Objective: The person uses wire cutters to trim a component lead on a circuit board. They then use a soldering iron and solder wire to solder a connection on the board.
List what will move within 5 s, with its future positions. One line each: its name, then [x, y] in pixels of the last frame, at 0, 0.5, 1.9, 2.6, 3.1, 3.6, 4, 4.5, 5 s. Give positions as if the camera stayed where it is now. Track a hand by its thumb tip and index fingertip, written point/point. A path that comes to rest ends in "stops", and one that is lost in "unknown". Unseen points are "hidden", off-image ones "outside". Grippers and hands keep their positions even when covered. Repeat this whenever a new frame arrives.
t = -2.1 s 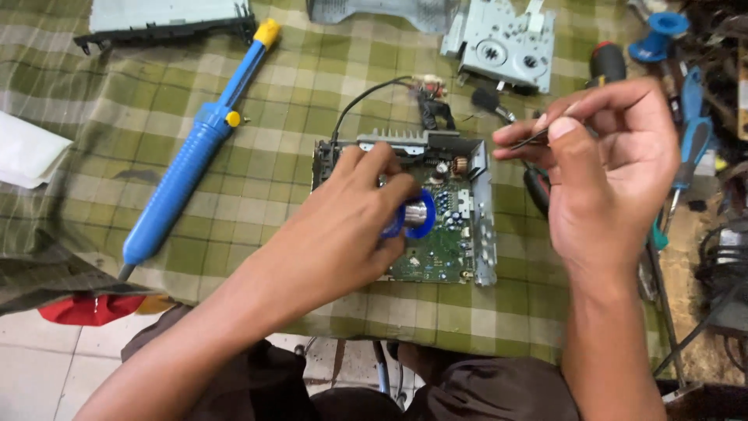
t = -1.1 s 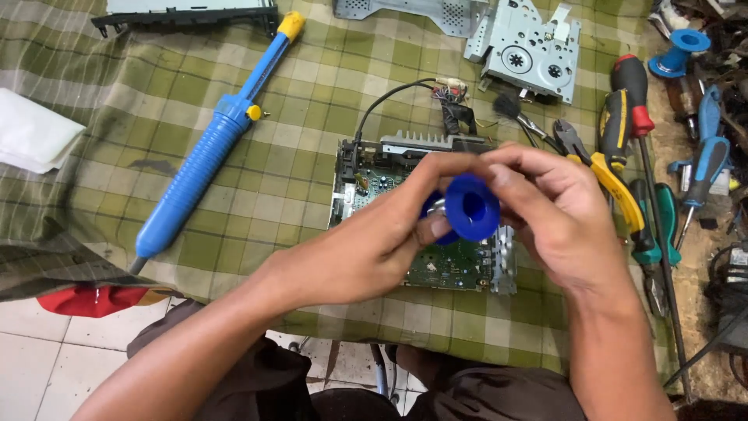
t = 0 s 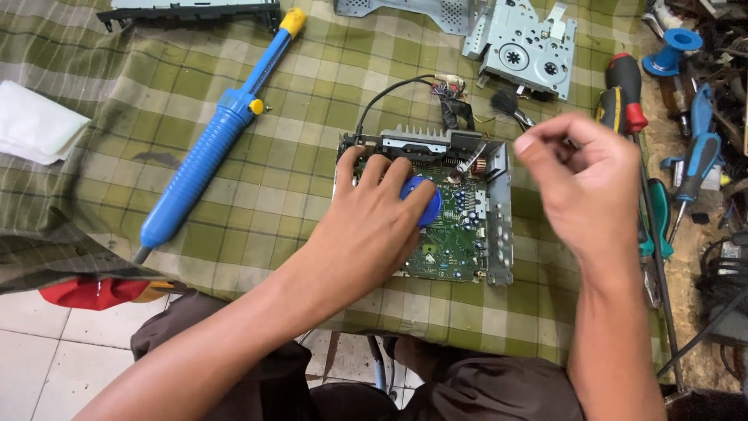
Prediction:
blue solder wire spool: [421, 202] [423, 192] [422, 180] [414, 167] stops
orange-handled soldering iron: hidden hidden hidden outside outside [724, 147] [649, 218] [642, 227] [632, 227]
left hand: [413, 229]/[420, 198] [376, 197]/[422, 193] [465, 224]/[457, 156] [456, 247]/[434, 249] [445, 254]/[426, 254] [448, 242]/[427, 249] [452, 235]/[428, 244] [456, 241]/[432, 253] [454, 234]/[431, 243]
right hand: [517, 142]/[522, 141] [522, 142]/[529, 128] [486, 186]/[502, 171] outside outside outside/[744, 169] [714, 230]/[708, 215] [706, 238]/[700, 238] [702, 235]/[702, 223]

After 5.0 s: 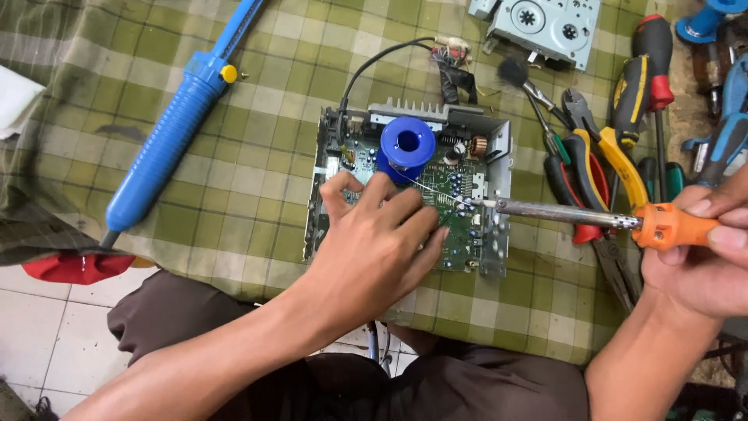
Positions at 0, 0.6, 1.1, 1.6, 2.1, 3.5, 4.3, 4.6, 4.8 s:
orange-handled soldering iron: [643, 223] [648, 227] [657, 234] [666, 236] [663, 236] [705, 212] [615, 232] stops
left hand: [441, 230]/[416, 239] [439, 228]/[416, 235] [434, 232]/[413, 236] [434, 237]/[414, 237] [429, 232]/[409, 238] [428, 244]/[410, 236] [429, 238]/[409, 238] stops
right hand: [720, 237]/[723, 223] [719, 239]/[709, 223] [714, 235]/[697, 266] [716, 240]/[703, 267] [717, 241]/[706, 269] [724, 256]/[733, 267] [690, 226]/[677, 235] stops

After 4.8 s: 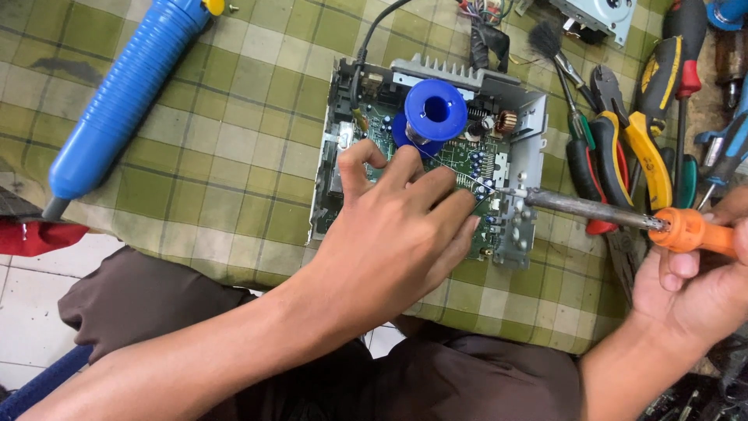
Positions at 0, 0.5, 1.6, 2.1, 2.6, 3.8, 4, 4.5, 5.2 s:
right hand: [743, 227]/[721, 231] [744, 224]/[724, 232] outside/[711, 222] [745, 233]/[712, 231] [747, 238]/[711, 230] [747, 249]/[705, 234] [747, 246]/[704, 236] [747, 252]/[703, 237] [735, 251]/[672, 246]

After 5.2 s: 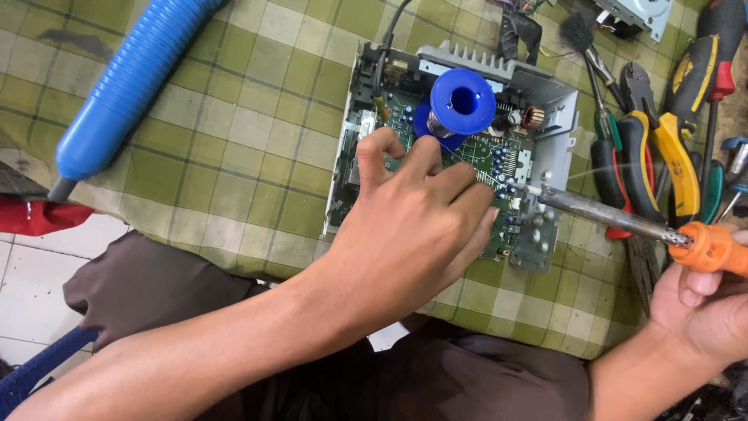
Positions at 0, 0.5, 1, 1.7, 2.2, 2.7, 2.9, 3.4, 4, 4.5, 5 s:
left hand: [487, 219]/[462, 211] [487, 216]/[459, 210] [486, 221]/[453, 224] [484, 218]/[456, 213] [484, 215]/[455, 209] [485, 213]/[458, 208] [483, 211]/[457, 206] [483, 206]/[454, 208] [484, 202]/[452, 204] [485, 199]/[449, 208] [488, 205]/[461, 216]
right hand: outside/[702, 255] outside/[726, 253] outside/[697, 263] outside/[726, 246] outside/[727, 246] outside/[725, 247] outside/[721, 246] outside/[721, 240] outside/[725, 242] outside/[727, 245] outside/[747, 247]

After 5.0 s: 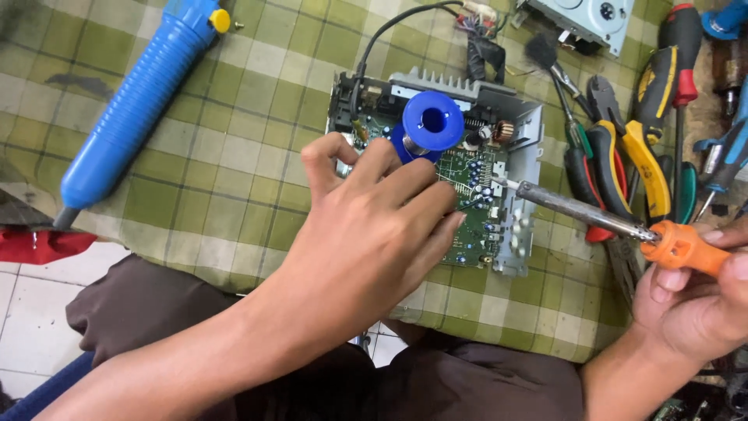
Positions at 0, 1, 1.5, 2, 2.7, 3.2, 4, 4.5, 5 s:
orange-handled soldering iron: [653, 239] [697, 229] [732, 306] [705, 363] [685, 341] [675, 344] [658, 353] [679, 337] [632, 324]
short thin dark wire: hidden [396, 217] [382, 219] [434, 193] hidden hidden hidden hidden hidden
left hand: [452, 214]/[428, 225] [383, 195]/[373, 204] [361, 214]/[369, 219] [417, 198]/[417, 189] [425, 190]/[418, 189] [423, 207]/[420, 208] [410, 170]/[424, 159] [412, 158]/[437, 124] [400, 161]/[435, 129]
right hand: [737, 261]/[709, 243] outside/[745, 246] outside/[738, 383] outside outside/[713, 383] outside/[718, 402] outside/[704, 413] outside/[714, 375] [682, 410]/[677, 391]

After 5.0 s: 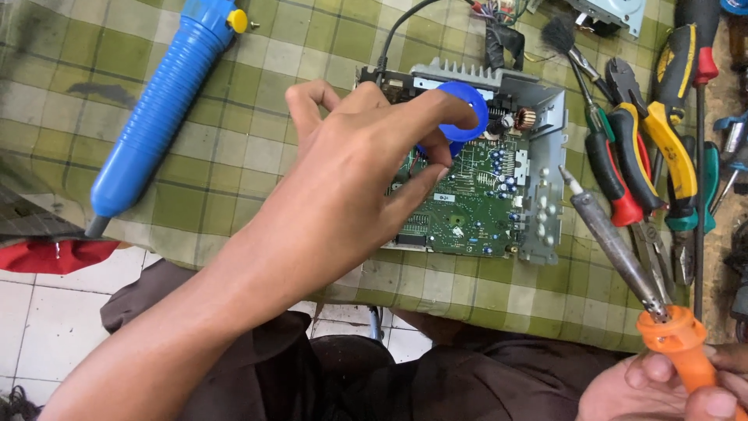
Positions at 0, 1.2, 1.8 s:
orange-handled soldering iron: [663, 317] [623, 316] [610, 318]
left hand: [432, 167]/[472, 134] [401, 200]/[460, 199] [402, 202]/[456, 172]
right hand: [720, 403]/[713, 383] [708, 373]/[699, 360] [675, 386]/[683, 381]

